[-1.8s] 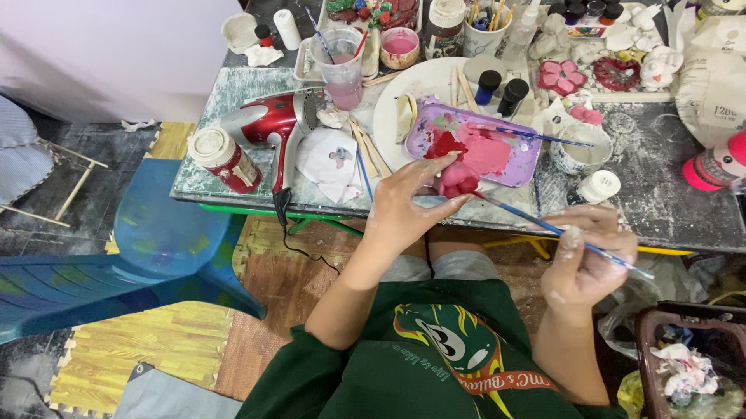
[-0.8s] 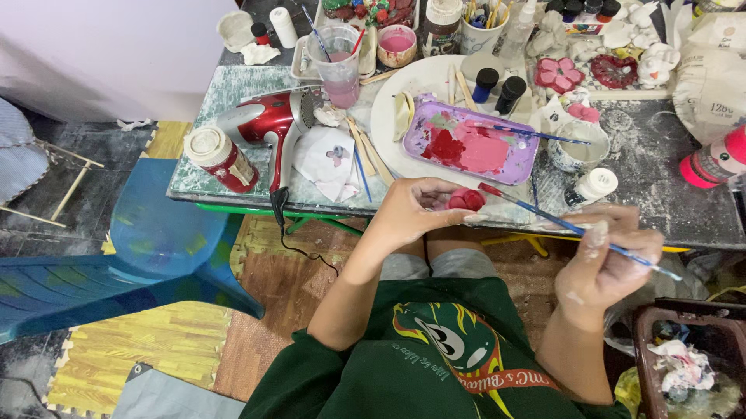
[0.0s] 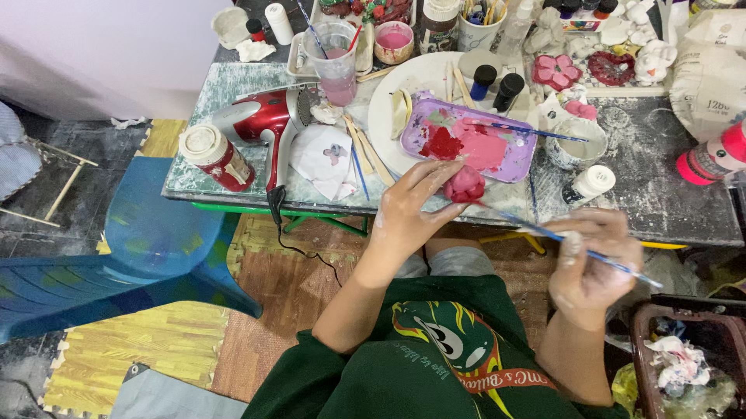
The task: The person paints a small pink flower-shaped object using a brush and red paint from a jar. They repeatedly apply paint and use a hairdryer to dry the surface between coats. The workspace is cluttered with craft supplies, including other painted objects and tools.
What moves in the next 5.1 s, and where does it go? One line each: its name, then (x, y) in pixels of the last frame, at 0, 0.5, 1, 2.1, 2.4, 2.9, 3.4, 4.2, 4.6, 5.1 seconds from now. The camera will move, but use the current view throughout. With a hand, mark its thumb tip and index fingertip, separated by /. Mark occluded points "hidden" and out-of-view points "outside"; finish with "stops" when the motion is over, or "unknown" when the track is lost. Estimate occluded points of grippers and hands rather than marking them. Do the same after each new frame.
light blue paintbrush with red tip: (565, 242) (554, 244) (553, 250) (540, 251) (555, 247) (562, 243) (565, 241) (560, 250) (551, 258) (548, 261)
right hand: (568, 233)/(583, 239) (564, 244)/(589, 243) (555, 244)/(580, 247) (539, 243)/(564, 250) (555, 238)/(569, 248) (564, 231)/(575, 244) (568, 230)/(580, 242) (561, 239)/(577, 249) (552, 247)/(572, 255) (541, 253)/(563, 263)

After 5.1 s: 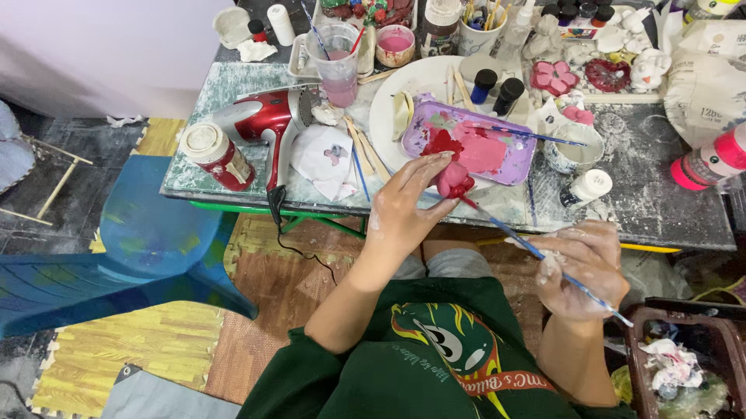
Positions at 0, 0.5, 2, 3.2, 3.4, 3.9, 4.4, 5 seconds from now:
small pink and red flower figurine: (453, 180) (450, 179) (462, 194) (466, 200) (466, 201) (464, 205) (461, 208) (459, 202)
light blue paintbrush with red tip: (545, 260) (539, 256) (574, 257) (587, 258) (595, 254) (601, 249) (598, 253) (601, 264)
left hand: (456, 201)/(448, 155) (456, 200)/(443, 159) (450, 214)/(459, 173) (449, 215)/(461, 184) (449, 217)/(461, 185) (449, 222)/(458, 189) (448, 224)/(455, 189) (451, 218)/(454, 179)
right hand: (538, 252)/(560, 261) (536, 251)/(560, 263) (577, 247)/(597, 249) (584, 244)/(607, 247) (593, 241)/(607, 256) (610, 238)/(638, 243) (613, 241)/(643, 244) (614, 256)/(639, 254)

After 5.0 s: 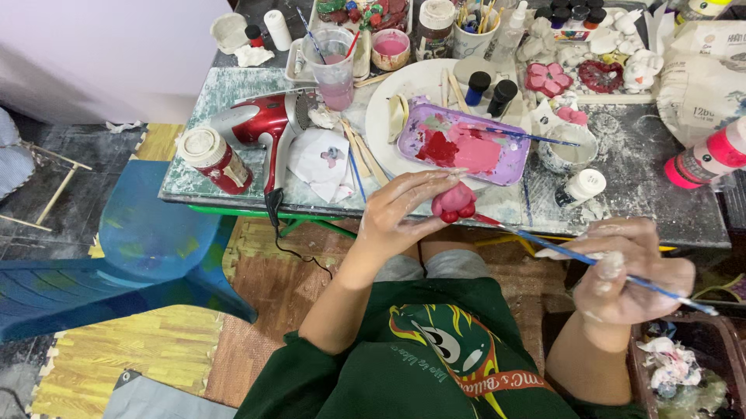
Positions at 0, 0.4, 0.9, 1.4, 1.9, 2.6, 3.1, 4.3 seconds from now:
small pink and red flower figurine: (455, 203) (452, 194) (452, 193) (457, 196) (460, 189) (460, 193) (444, 190) (374, 190)
light blue paintbrush with red tip: (594, 263) (580, 266) (574, 257) (559, 255) (569, 260) (563, 254) (592, 260) (468, 156)
left hand: (447, 219)/(449, 180) (455, 214)/(447, 169) (459, 213)/(449, 175) (459, 216)/(455, 177) (454, 205)/(460, 166) (450, 210)/(459, 174) (442, 207)/(437, 168) (378, 204)/(350, 161)
right hand: (608, 255)/(632, 252) (592, 258)/(620, 261) (577, 257)/(605, 256) (556, 247)/(577, 246) (577, 255)/(600, 252) (564, 242)/(581, 246) (613, 253)/(632, 262) (472, 170)/(473, 161)

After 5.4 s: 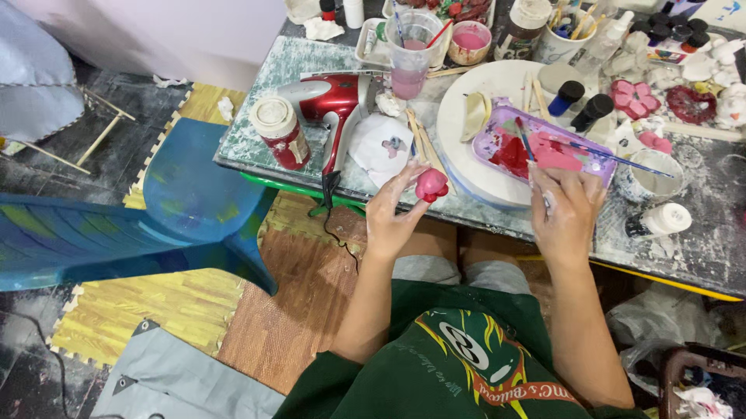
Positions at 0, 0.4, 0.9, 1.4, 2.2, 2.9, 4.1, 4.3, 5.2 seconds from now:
small pink and red flower figurine: (431, 185) (412, 188) (298, 205) (296, 201) (344, 186) (447, 164) (465, 181) (459, 180) (468, 185)
light blue paintbrush with red tip: (533, 165) (513, 156) stops
red and silver hairdryer: (329, 97) (329, 97) (329, 97) (325, 97) (357, 44) (681, 142) (596, 200) (573, 211) (642, 196)
left hand: (430, 197)/(412, 157) (418, 200)/(383, 155) (311, 214)/(258, 187) (306, 210)/(262, 183) (355, 196)/(315, 163) (451, 175)/(432, 136) (464, 197)/(460, 163) (462, 197)/(456, 162) (469, 198)/(448, 156)
right hand: (531, 186)/(532, 169) (509, 198)/(516, 174) (359, 191)/(358, 156) (324, 141)/(361, 105) (417, 120)/(393, 101) (589, 209)/(617, 188) (579, 222)/(619, 214) (593, 217)/(619, 213) (598, 233)/(641, 220)

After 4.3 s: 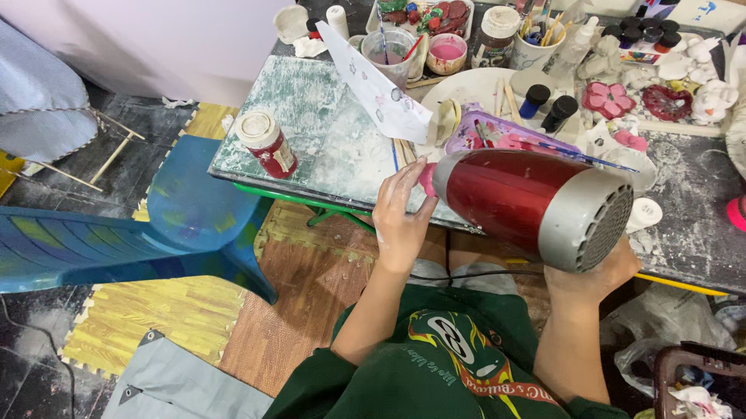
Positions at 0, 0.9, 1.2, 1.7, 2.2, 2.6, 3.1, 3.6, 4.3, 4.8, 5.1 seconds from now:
small pink and red flower figurine: (428, 179) (437, 184) (434, 185) (425, 182) (438, 191) (431, 188) (392, 195) (329, 201) (311, 205) (362, 184) (422, 181)
red and silver hairdryer: (530, 204) (590, 186) (569, 189) (517, 194) (585, 151) (577, 147) (534, 92) (390, 53) (358, 123) (352, 126) (352, 126)
left hand: (433, 196)/(422, 162) (440, 196)/(414, 156) (441, 199)/(409, 154) (437, 201)/(407, 153) (447, 207)/(411, 156) (435, 204)/(404, 155) (396, 205)/(367, 164) (338, 208)/(297, 178) (322, 211)/(278, 184) (367, 197)/(337, 156) (420, 193)/(410, 153)
right hand: (557, 211)/(580, 206) (562, 226)/(600, 211) (560, 219)/(620, 197) (581, 194)/(603, 180) (592, 201)/(635, 181) (591, 187)/(628, 171) (517, 183)/(532, 158) (402, 123)/(415, 102) (357, 166)/(371, 160) (385, 178)/(378, 150) (480, 185)/(470, 164)

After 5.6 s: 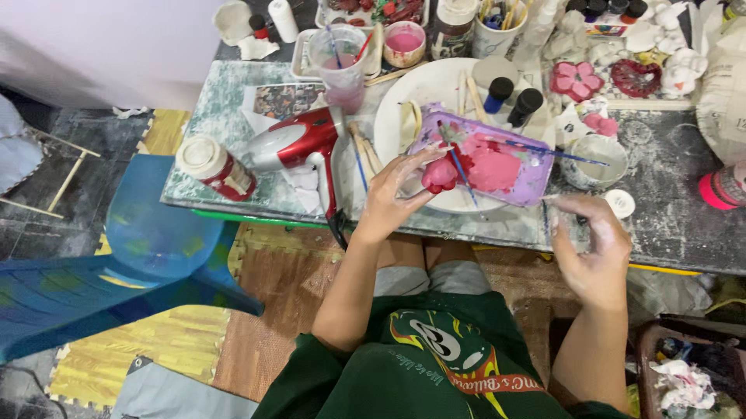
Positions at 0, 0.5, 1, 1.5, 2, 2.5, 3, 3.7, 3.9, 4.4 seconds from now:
small pink and red flower figurine: (439, 175) (444, 165) (436, 162) (440, 167) (439, 179) (437, 198) (454, 216) (456, 224) (455, 226) (456, 231)
dark blue paintbrush with pink tip: (544, 151) (544, 151) (544, 151) (551, 159) (584, 181) (588, 208) (562, 286) (558, 302) (557, 303) (589, 298)
left hand: (437, 192)/(431, 149) (441, 185)/(439, 151) (435, 177)/(427, 141) (440, 182)/(431, 141) (440, 196)/(428, 151) (441, 213)/(424, 170) (455, 233)/(440, 184) (455, 241)/(440, 191) (453, 240)/(437, 192) (457, 244)/(442, 201)
right hand: (557, 222)/(562, 203) (546, 215)/(550, 197) (597, 178)/(614, 155) (590, 174)/(593, 167) (598, 180)/(591, 185) (593, 205)/(583, 205) (577, 292)/(598, 291) (561, 303)/(575, 300) (561, 303)/(566, 304) (611, 301)/(623, 302)

